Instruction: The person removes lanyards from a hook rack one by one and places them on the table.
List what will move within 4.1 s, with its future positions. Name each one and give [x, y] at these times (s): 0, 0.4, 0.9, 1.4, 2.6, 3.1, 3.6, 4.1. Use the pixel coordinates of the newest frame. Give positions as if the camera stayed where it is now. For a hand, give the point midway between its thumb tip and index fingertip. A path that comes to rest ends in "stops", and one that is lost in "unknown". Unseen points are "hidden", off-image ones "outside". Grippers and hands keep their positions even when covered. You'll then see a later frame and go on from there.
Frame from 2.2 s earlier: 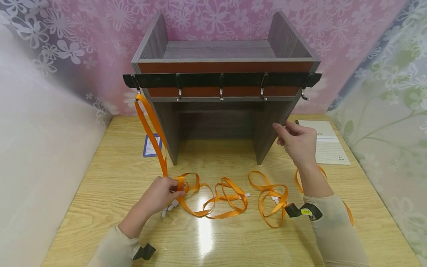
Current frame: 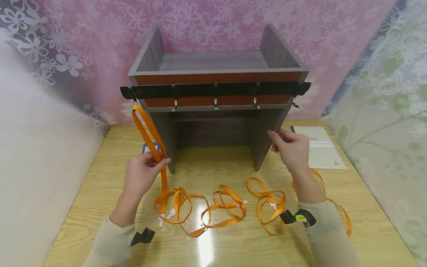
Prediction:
orange lanyard with white clip: [158, 154] [158, 153] [141, 142] [119, 136] [98, 174] [116, 193] [121, 202] hidden
left hand: [172, 159] [170, 155] [160, 149] [129, 136] [106, 176] [123, 194] [132, 209] unknown

